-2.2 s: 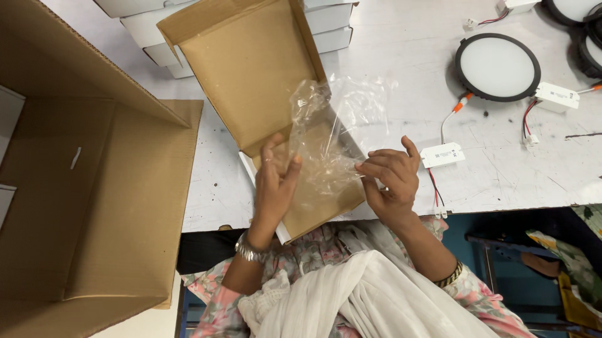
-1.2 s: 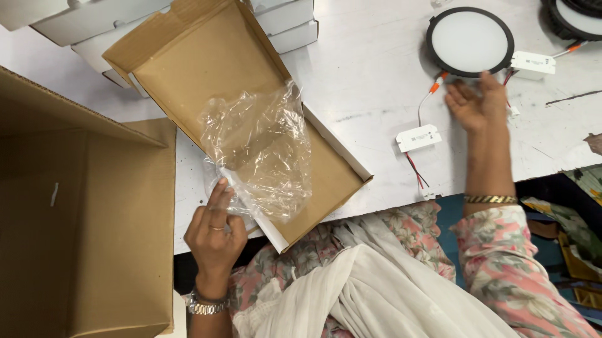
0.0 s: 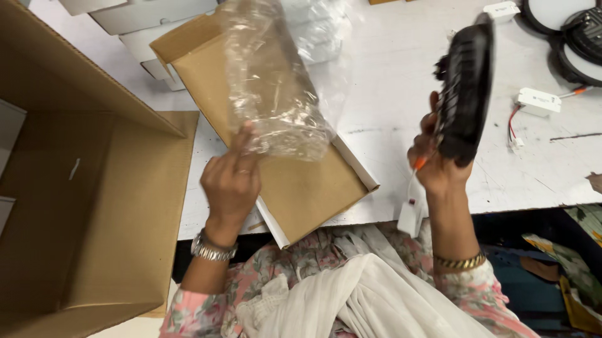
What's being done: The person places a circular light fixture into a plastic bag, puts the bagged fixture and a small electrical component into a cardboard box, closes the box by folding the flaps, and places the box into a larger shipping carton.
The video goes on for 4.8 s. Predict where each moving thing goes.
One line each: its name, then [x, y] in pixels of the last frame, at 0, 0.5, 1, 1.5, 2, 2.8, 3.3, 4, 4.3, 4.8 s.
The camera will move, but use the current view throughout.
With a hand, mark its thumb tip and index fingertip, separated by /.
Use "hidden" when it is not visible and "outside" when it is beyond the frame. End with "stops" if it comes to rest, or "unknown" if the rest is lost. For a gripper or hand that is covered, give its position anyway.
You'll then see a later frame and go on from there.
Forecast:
clear plastic bag: [282, 80] [337, 122] [340, 128] [339, 110] [323, 117] [373, 145] [351, 147] [444, 168] [405, 117] [291, 176]
round black-rimmed light fixture: [465, 92] [315, 229] [364, 249] [395, 205] [352, 179] [376, 136] [345, 137] [425, 177] [400, 117] [292, 178]
small white LED driver with wires: [411, 216] hidden hidden hidden hidden hidden hidden hidden [388, 210] [395, 213]
left hand: [248, 157]/[257, 140] [291, 155]/[306, 129] [326, 166]/[350, 138] [314, 171]/[355, 135] [303, 178]/[337, 150] [329, 233]/[344, 218] [349, 194]/[353, 183] [400, 224]/[384, 170] [321, 239]/[310, 211] [309, 245]/[306, 239]
right hand: [467, 125]/[436, 103] [352, 180]/[328, 177] [380, 193]/[352, 176] [405, 185]/[386, 168] [387, 195]/[375, 184] [372, 186]/[418, 154] [361, 207]/[411, 167] [429, 189]/[414, 158] [438, 131]/[439, 110] [316, 159]/[318, 135]

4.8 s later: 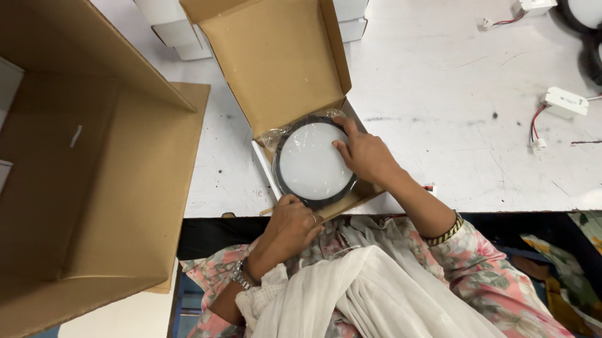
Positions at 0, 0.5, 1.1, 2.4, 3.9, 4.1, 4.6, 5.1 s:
clear plastic bag: [309, 158] [321, 162] [311, 161] [324, 191] [312, 172] stops
round black-rimmed light fixture: [315, 161] [319, 164] [311, 164] [326, 187] [321, 178] stops
small white LED driver with wires: [421, 205] [427, 208] hidden [388, 94] [302, 129] [311, 111] [312, 127] [306, 135]
white cardboard box with brown interior: [296, 122] [293, 120] [293, 120] [313, 129] [273, 140] [286, 133] [291, 133] [291, 133]
left hand: [322, 230]/[319, 223] [349, 170]/[345, 131] [359, 173]/[346, 134] [363, 169]/[348, 139] [299, 175]/[296, 165] [294, 166]/[302, 153] [320, 146]/[296, 149] [292, 150]/[285, 147]
right hand: [336, 141]/[340, 115] [384, 150]/[387, 125] [426, 181]/[420, 165] [388, 120]/[395, 105] [313, 138]/[290, 122] [327, 127]/[302, 115] [329, 136]/[308, 124] [322, 144]/[299, 139]

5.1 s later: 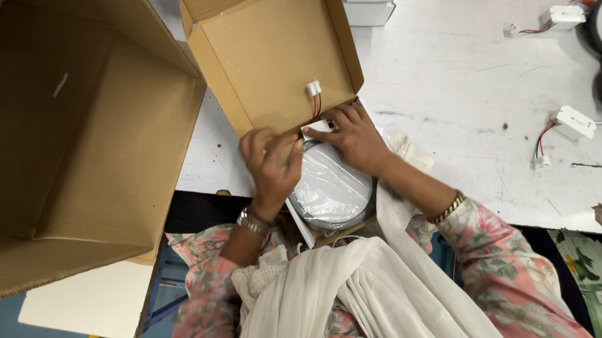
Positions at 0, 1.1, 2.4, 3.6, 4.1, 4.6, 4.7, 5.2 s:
white cardboard box with brown interior: [301, 122] [330, 123] [345, 134] [352, 138] [351, 129] [338, 154] [339, 166] [377, 76]
left hand: [300, 143]/[292, 139] [282, 105]/[268, 87] [300, 100]/[293, 81] [312, 139]/[300, 109] [303, 140]/[310, 113] [295, 197]/[302, 172] [291, 198]/[303, 181] [348, 94]/[318, 42]
right hand: [330, 141]/[308, 131] [300, 150]/[296, 140] [400, 198]/[405, 171] [414, 182]/[414, 169] [407, 139]/[419, 112] [381, 216]/[389, 186] [381, 219]/[391, 194] [362, 110]/[398, 71]

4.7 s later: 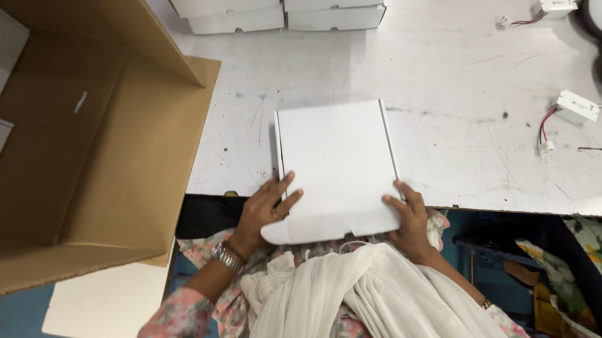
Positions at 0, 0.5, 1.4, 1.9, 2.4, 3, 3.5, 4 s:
white cardboard box with brown interior: [336, 171] [364, 82] [363, 65] [354, 71] [359, 64] [372, 75] [356, 164] hidden
left hand: [292, 204]/[303, 186] [338, 100]/[308, 55] [328, 68]/[300, 12] [331, 67]/[306, 26] [336, 73]/[309, 26] [345, 108]/[333, 77] [305, 158]/[298, 130] [287, 156]/[279, 138]
right hand: [381, 221]/[389, 194] [350, 109]/[378, 70] [302, 84]/[302, 73] [418, 26]/outside outside [425, 73]/[445, 18] [413, 184]/[407, 179] [477, 0]/outside

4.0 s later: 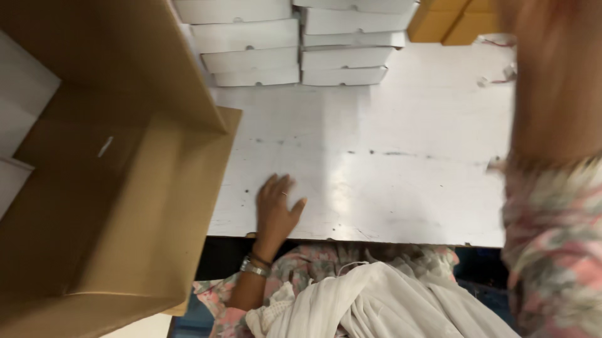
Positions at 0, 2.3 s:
right hand: [486, 70]/[479, 43] [355, 174]/[348, 166]

